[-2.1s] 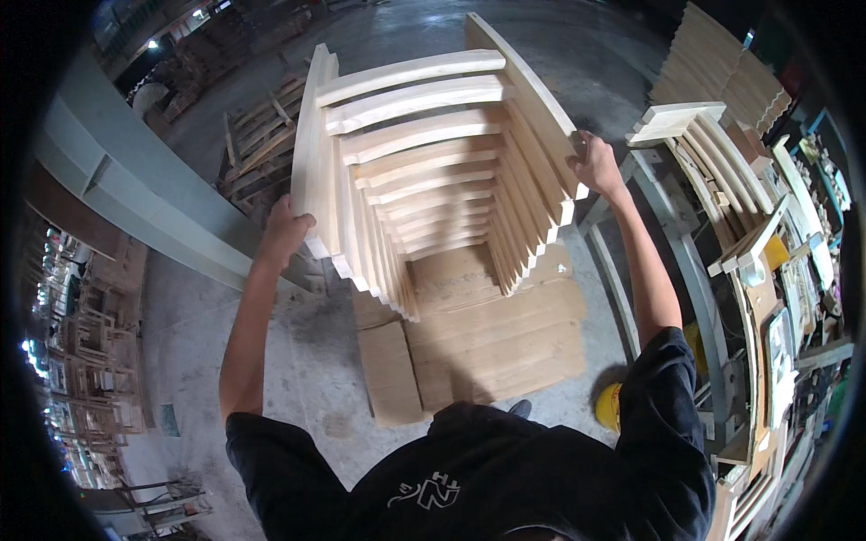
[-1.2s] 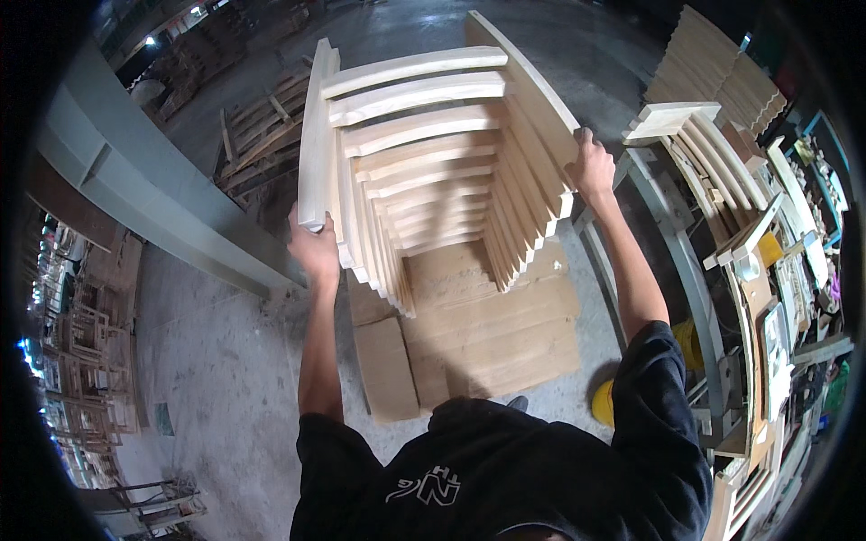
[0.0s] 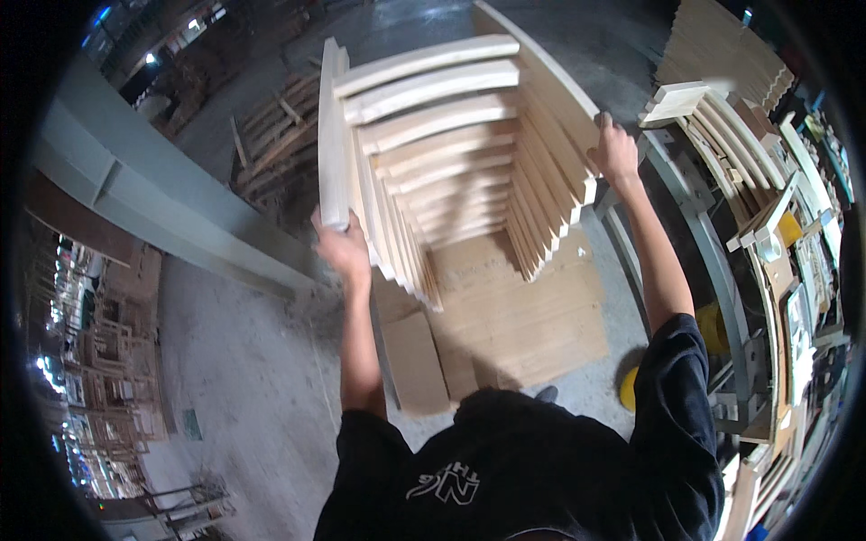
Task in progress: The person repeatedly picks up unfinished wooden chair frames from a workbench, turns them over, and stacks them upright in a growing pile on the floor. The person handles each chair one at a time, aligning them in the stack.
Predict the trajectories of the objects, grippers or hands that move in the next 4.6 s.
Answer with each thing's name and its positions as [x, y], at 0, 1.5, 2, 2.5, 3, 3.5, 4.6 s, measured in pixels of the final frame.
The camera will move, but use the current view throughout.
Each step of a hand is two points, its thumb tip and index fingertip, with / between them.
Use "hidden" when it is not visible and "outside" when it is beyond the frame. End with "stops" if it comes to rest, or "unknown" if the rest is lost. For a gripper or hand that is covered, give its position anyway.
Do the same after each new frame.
unfinished wooden chair frame: [425, 60] [665, 158] hidden hidden hidden hidden hidden
left hand: [351, 211]/[324, 202] [665, 449]/[667, 445] [710, 495]/[711, 495] [769, 475]/[770, 474] [751, 497]/[764, 492] [746, 488]/[753, 485] [731, 506]/[741, 501]
right hand: [598, 148]/[605, 121] [631, 519]/[640, 514] [638, 536]/[646, 537] [714, 524]/[720, 526] [719, 526]/[722, 530] [729, 518]/[733, 520] [733, 521]/[724, 523]

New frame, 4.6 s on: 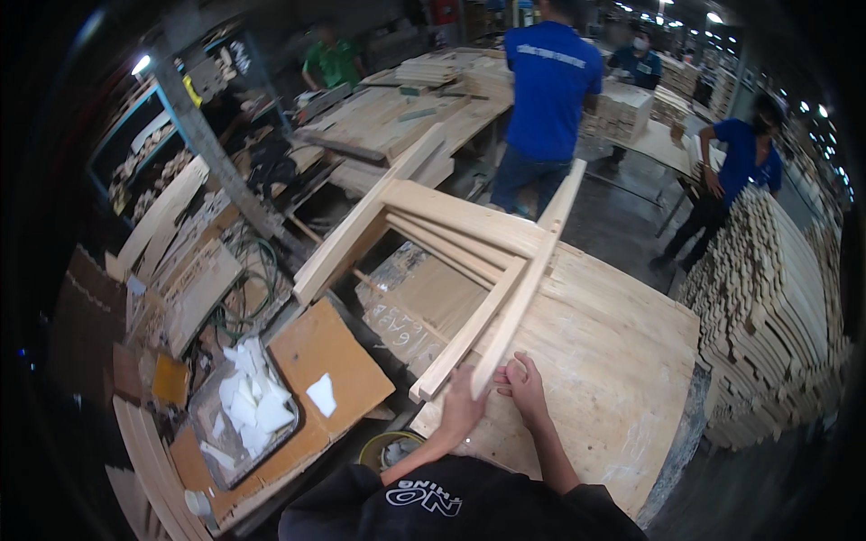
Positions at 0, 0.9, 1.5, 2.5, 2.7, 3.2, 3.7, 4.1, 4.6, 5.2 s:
unfinished wooden chair frame: [467, 216] [466, 225] [499, 172] [623, 348] [614, 337] [605, 339] [606, 340] [605, 341] [597, 336] [598, 334]
left hand: [487, 389]/[471, 366] [446, 216]/[451, 228] [492, 161]/[489, 169] [622, 339]/[619, 346] [612, 332]/[607, 340] [639, 337]/[632, 333] [636, 344]/[627, 340] [616, 352]/[612, 336] [507, 398]/[497, 378] [511, 391]/[497, 364]
right hand: [508, 365]/[517, 356] [485, 378]/[498, 369] [505, 370]/[517, 363] [638, 501]/[637, 496] [643, 481]/[647, 476] [642, 467]/[647, 469] [643, 468]/[648, 473] [654, 420]/[663, 415] [627, 369]/[644, 342] [631, 352]/[646, 352]

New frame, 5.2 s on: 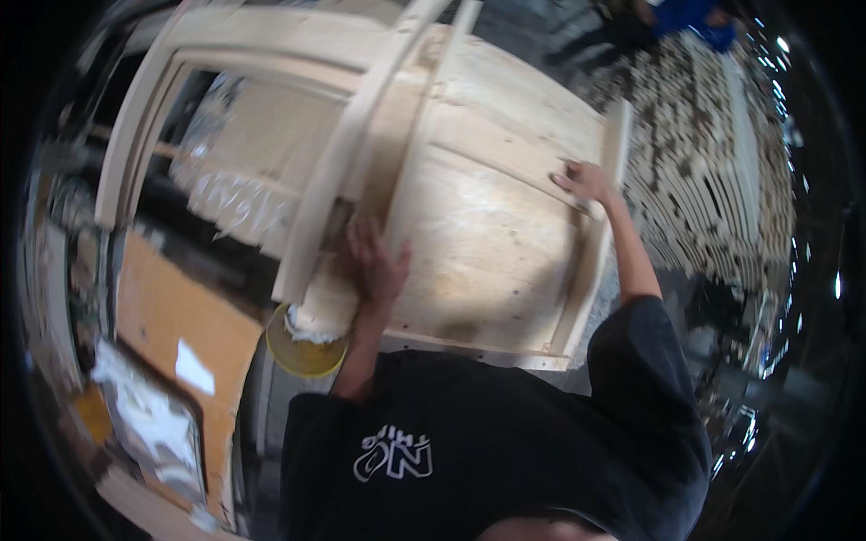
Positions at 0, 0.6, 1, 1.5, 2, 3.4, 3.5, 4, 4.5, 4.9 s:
unfinished wooden chair frame: [511, 151] [524, 166] [527, 165] [527, 170] [537, 162] [545, 176] [547, 179] [529, 178] [541, 165] [664, 178]
left hand: [405, 243]/[376, 212] [383, 284]/[372, 257] [408, 246]/[394, 207] [470, 57]/[447, 36] [445, 102]/[421, 72] [375, 285]/[354, 256] [372, 298]/[350, 268] [478, 150]/[466, 153] [522, 148]/[512, 139] [655, 142]/[651, 122]
right hand: [555, 176]/[571, 175] [617, 153]/[617, 155] [619, 172]/[622, 174] [585, 304]/[593, 294] [579, 298]/[585, 300] [562, 319]/[572, 316] [565, 325]/[567, 323] [561, 330]/[562, 322] [570, 332]/[577, 325] [581, 347]/[594, 344]

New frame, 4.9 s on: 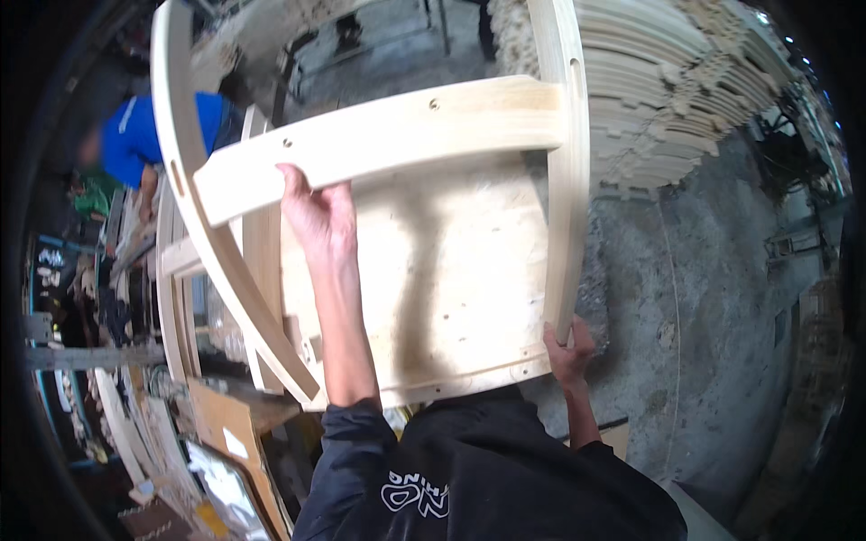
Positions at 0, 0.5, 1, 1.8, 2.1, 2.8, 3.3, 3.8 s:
unfinished wooden chair frame: [379, 135] [397, 200] [413, 359] [431, 495] outside outside outside outside
left hand: [274, 166]/[287, 145] [210, 306]/[257, 227] [310, 366]/[336, 396] [285, 524]/[307, 523] outside outside unknown
right hand: [550, 329]/[564, 316] [591, 265]/[604, 263] [672, 248]/[694, 222] [728, 226]/[757, 175] [763, 321]/[806, 190] [658, 455]/[622, 393] [564, 460]/[502, 399] [493, 491]/[454, 477]

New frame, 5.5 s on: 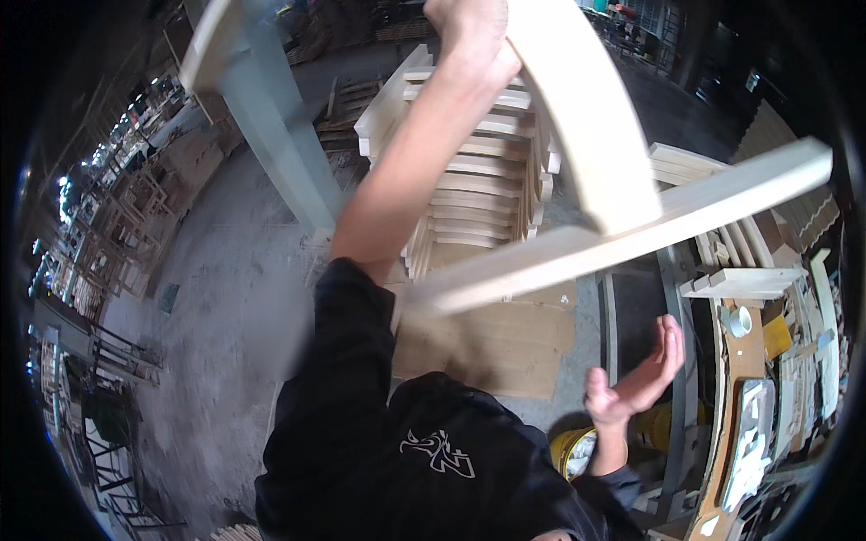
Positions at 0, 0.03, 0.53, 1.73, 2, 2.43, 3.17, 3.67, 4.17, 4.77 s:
unfinished wooden chair frame: [575, 95] [593, 93] [474, 60] [451, 90] [432, 60] [441, 44] [454, 54] [452, 59] [473, 61] hidden
left hand: outside outside [461, 46]/[455, 62] [346, 207]/[336, 205] [312, 170]/[289, 163] [343, 97]/[330, 93] [371, 122]/[360, 118] [365, 125]/[356, 124] [356, 150]/[350, 137] [588, 463]/[593, 462]
right hand: [598, 367]/[680, 327] [586, 361]/[674, 324] [622, 295]/[609, 280] [562, 210]/[598, 196] [583, 211]/[594, 207] [577, 121]/[592, 125] [561, 125]/[578, 129] [560, 126]/[573, 127] [554, 190]/[565, 186] [559, 529]/[547, 535]

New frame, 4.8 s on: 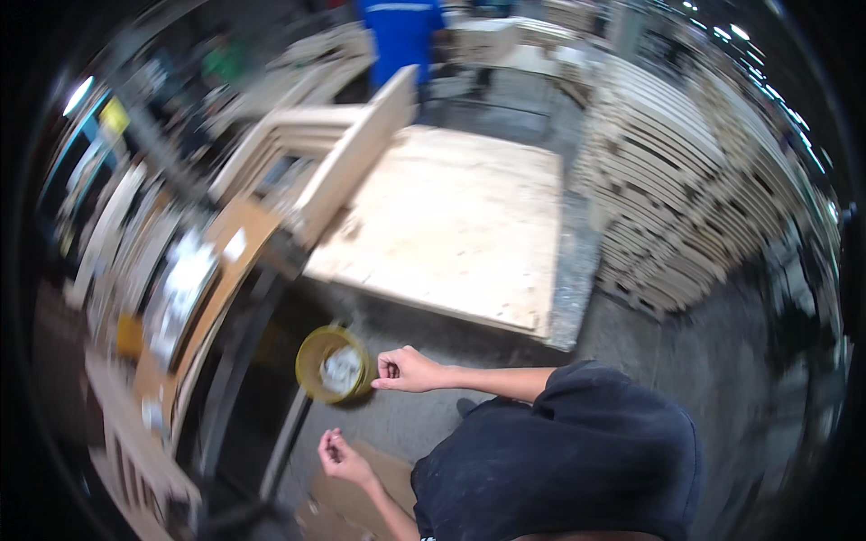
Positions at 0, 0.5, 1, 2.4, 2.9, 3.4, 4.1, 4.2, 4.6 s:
unfinished wooden chair frame: [309, 118] [309, 118] [331, 152] [480, 213] [470, 215] stops
left hand: [332, 438]/[326, 433] [266, 126]/[268, 130] [315, 105]/[325, 110] [470, 165]/[480, 172] [461, 172]/[472, 181] [457, 183]/[464, 193] [384, 206]/[371, 209] [385, 205]/[374, 209] [382, 207]/[371, 198]
right hand: [375, 389]/[390, 381] [369, 215]/[383, 211] [307, 182]/[345, 172] [543, 269]/[559, 258] [531, 274]/[547, 264] [527, 274]/[542, 265] [493, 176]/[501, 173] [493, 175]/[502, 172] [492, 189]/[501, 175]

